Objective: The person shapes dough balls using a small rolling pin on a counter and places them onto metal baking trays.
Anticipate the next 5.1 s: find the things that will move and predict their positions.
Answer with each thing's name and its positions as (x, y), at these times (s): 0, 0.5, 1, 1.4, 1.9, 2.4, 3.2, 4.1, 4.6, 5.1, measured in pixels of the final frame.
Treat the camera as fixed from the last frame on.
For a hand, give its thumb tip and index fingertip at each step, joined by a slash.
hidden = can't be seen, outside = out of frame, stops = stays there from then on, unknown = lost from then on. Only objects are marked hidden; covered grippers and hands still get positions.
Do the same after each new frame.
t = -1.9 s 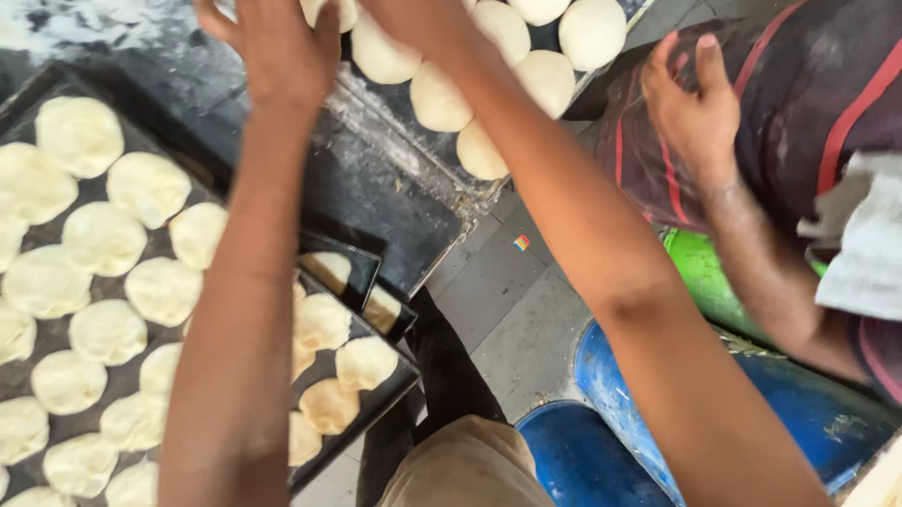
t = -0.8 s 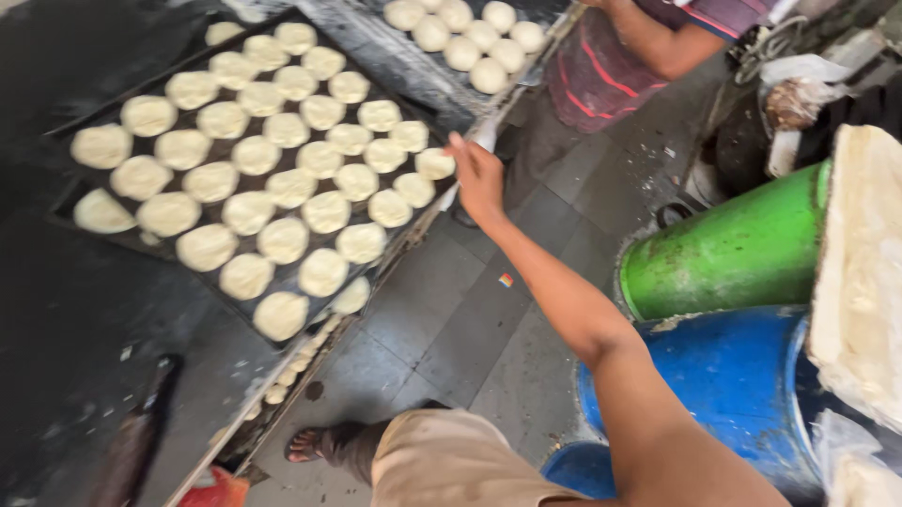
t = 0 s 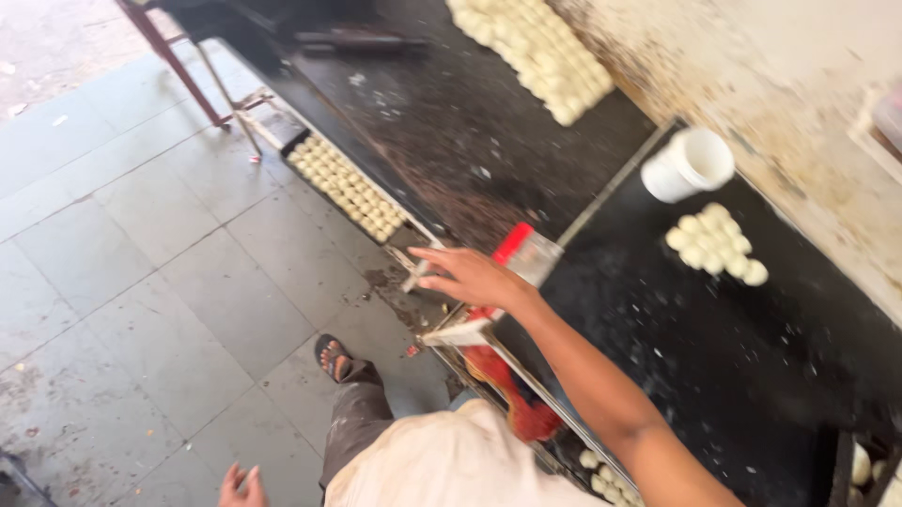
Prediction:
dark wooden rolling pin: (359, 42) (359, 42) (359, 42) (342, 110) (352, 98) (333, 122) hidden (318, 98) stops
pale dough piece: hidden hidden hidden (330, 78) (302, 46) (316, 78) (214, 14) outside stops
pale dough piece: hidden hidden hidden (396, 33) (396, 33) (396, 33) (396, 33) (399, 22) (362, 66) (315, 72)
left hand: (258, 428)/(237, 425) (228, 173)/(229, 157) (243, 71)/(247, 46) (282, 76)/(284, 40) (288, 69)/(290, 38) (301, 81)/(295, 60) (257, 78)/(254, 52) (269, 60)/(263, 38) (278, 64)/(270, 39) (282, 62)/(275, 40)
right hand: (425, 287)/(411, 248) (359, 198)/(373, 182) (458, 52)/(463, 31) (341, 80)/(351, 60) (278, 73)/(312, 46) (351, 56)/(356, 58) (216, 8)/(218, 5) (390, 19)/(404, 9) (353, 85)/(355, 62) (296, 73)/(321, 65)

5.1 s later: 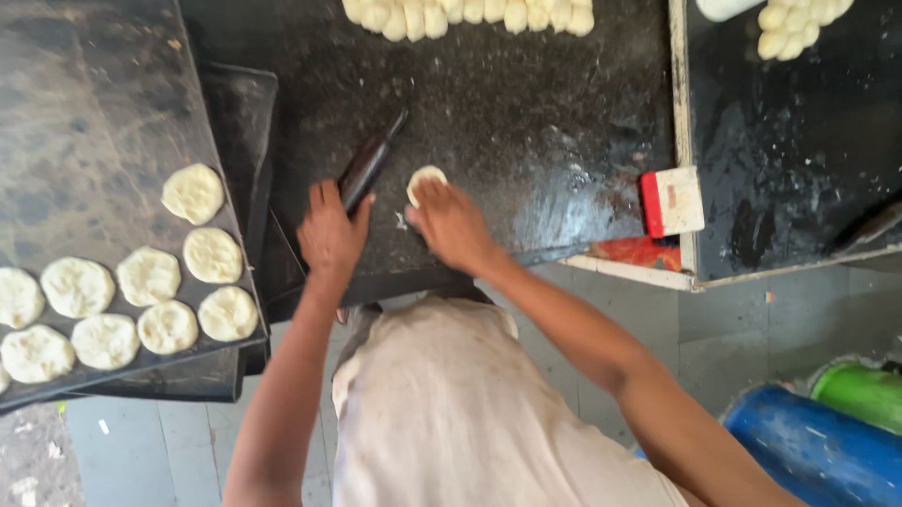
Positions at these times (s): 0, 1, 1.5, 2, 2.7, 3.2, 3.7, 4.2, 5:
dark wooden rolling pin: (359, 172) (371, 176) (375, 177) (355, 163) (354, 154) (366, 169) (408, 195) (359, 195) (370, 172)
pale dough piece: (426, 184) (342, 231) (116, 191) (113, 204) stops
pale dough piece: hidden hidden hidden outside (405, 177) (425, 180) (426, 176) (422, 187) (31, 214)
left hand: (372, 202)/(337, 189) (358, 227)/(329, 217) (370, 225)/(356, 204) (363, 199)/(327, 188) (367, 198)/(330, 174) (369, 211)/(333, 183) (405, 210)/(367, 188) (381, 225)/(342, 222) (361, 231)/(349, 206)
right hand: (416, 205)/(419, 172) (329, 225)/(319, 217) (164, 202)/(115, 195) (447, 4)/outside (426, 185)/(410, 158) (418, 210)/(422, 166) (442, 128)/(437, 115) (434, 178)/(433, 156) outside

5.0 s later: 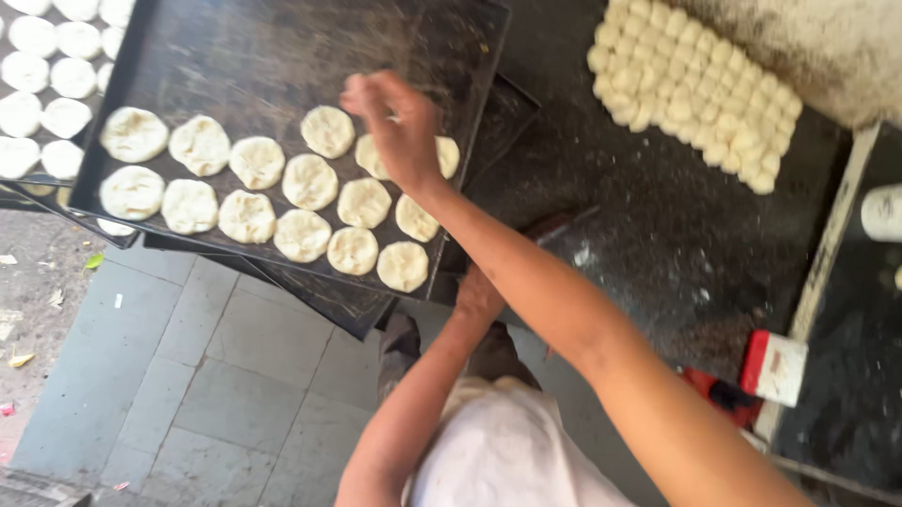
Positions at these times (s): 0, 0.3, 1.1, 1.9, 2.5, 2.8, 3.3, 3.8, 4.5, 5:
dark wooden rolling pin: (543, 231) (547, 233) (544, 236) (580, 257) hidden hidden hidden (554, 237) (548, 242) (579, 259)
pale dough piece: hidden hidden (616, 224) (594, 282) (555, 275) (325, 112) (310, 118) stops
pale dough piece: hidden hidden hidden hidden hidden hidden hidden (661, 165) (599, 259) (596, 261)
pale dough piece: hidden hidden hidden hidden hidden hidden hidden (667, 139) (650, 200) (650, 200)
left hand: (509, 271)/(509, 247) (512, 273)/(506, 250) (532, 263)/(511, 235) (578, 272)/(551, 241) (534, 263)/(514, 246) (531, 279)/(529, 260) (528, 277)/(524, 263) (546, 264)/(524, 243) (542, 271)/(522, 244) (572, 274)/(544, 247)
right hand: (343, 115)/(338, 117) (490, 191)/(492, 183) (611, 247)/(606, 222) (629, 234)/(624, 226) (559, 275)/(551, 268) (360, 145)/(344, 139) (441, 176)/(430, 161) (664, 184)/(670, 172) (585, 287)/(607, 241) (626, 221)/(619, 219)

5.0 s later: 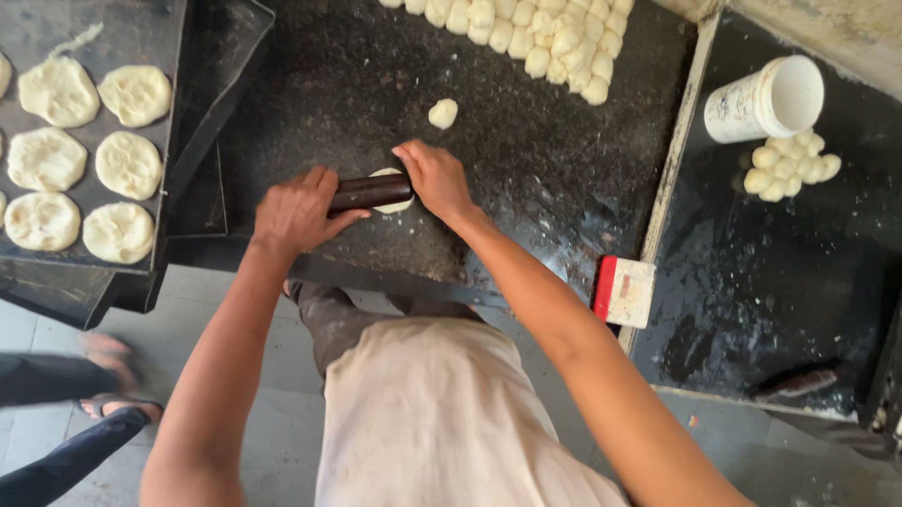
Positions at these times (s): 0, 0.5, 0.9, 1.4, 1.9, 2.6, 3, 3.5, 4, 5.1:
dark wooden rolling pin: (366, 192) (310, 160) (307, 163) (303, 167) (299, 171) (314, 168) (359, 191) (331, 198) hidden (311, 181)
pale dough piece: (390, 190) (373, 190) outside outside stops
pale dough piece: (443, 113) (443, 113) (443, 113) (443, 113) (420, 110) (377, 190) (393, 190) (393, 190) outside hidden
left hand: (363, 210)/(324, 183) (326, 205)/(289, 201) (335, 203)/(311, 181) (355, 212)/(352, 194) (300, 201)/(261, 187) (321, 208)/(282, 192) (357, 216)/(322, 194) (335, 218)/(302, 199) (324, 213)/(300, 193) (308, 213)/(272, 193)
right hand: (408, 137)/(405, 137) (386, 195)/(386, 183) outside outside (424, 120)/(428, 84) (387, 202)/(375, 161) (419, 176)/(417, 153) (401, 166)/(409, 144) outside (411, 60)/(409, 33)

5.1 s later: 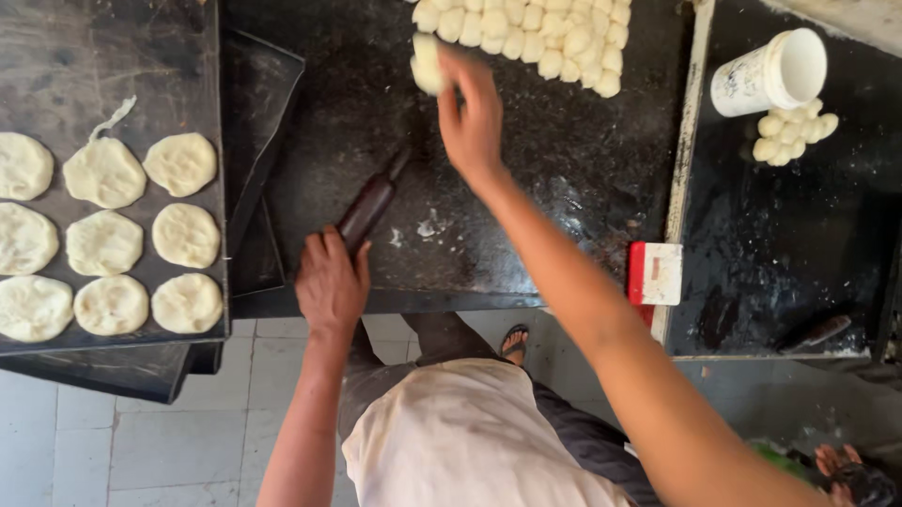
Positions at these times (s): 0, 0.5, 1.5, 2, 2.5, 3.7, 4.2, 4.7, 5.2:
dark wooden rolling pin: (364, 213) (364, 223) (406, 208) hidden hidden (377, 222) (410, 211) (351, 202) (354, 200)
pale dough piece: (430, 76) (442, 215) (430, 228) (370, 227) (170, 85) stops
pale dough piece: (426, 49) (450, 121) (450, 121) (450, 121) (450, 121) (438, 228) (420, 194) (389, 222) (73, 71)
left hand: (366, 244)/(329, 230) (370, 247)/(331, 237) (416, 245)/(377, 220) (362, 241)/(329, 227) (350, 236)/(320, 222) (386, 236)/(346, 224) (407, 237)/(378, 210) (358, 231)/(325, 222) (342, 228)/(315, 208)
right hand: (445, 86)/(443, 61) (441, 222)/(432, 194) (439, 172)/(431, 156) (366, 214)/(359, 208) (284, 128)/(272, 140) (415, 267)/(418, 211) (445, 171)/(439, 161) (373, 212)/(370, 206) (104, 94)/(54, 77)

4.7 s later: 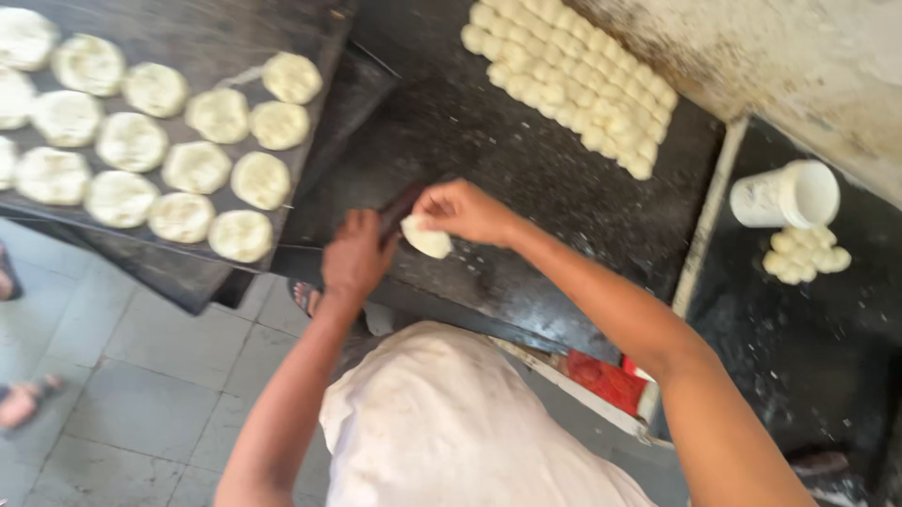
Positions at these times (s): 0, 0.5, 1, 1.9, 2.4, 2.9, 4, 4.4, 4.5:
dark wooden rolling pin: (397, 211) (401, 210) (405, 208) (398, 221) (413, 224) (445, 222) (413, 213) stops
pale dough piece: (426, 235) (210, 60) (214, 73) stops
pale dough piece: hidden hidden hidden (457, 219) (451, 234) (153, 48) stops
pale dough piece: hidden hidden hidden hidden hidden hidden hidden (492, 21) (507, 40)
left hand: (397, 237)/(372, 223) (385, 231)/(366, 209) (397, 237)/(373, 220) (404, 247)/(373, 237) (418, 249)/(386, 230) (453, 243)/(420, 216) (386, 250)/(382, 229) (392, 243)/(370, 213) (398, 237)/(373, 207)
right hand: (416, 221)/(414, 216) (236, 82)/(205, 62) (501, 82)/(489, 73) (480, 231)/(476, 210) (447, 282)/(461, 227) (480, 195)/(476, 185) (189, 71)/(150, 45) (485, 47)/(492, 14) (512, 29)/outside

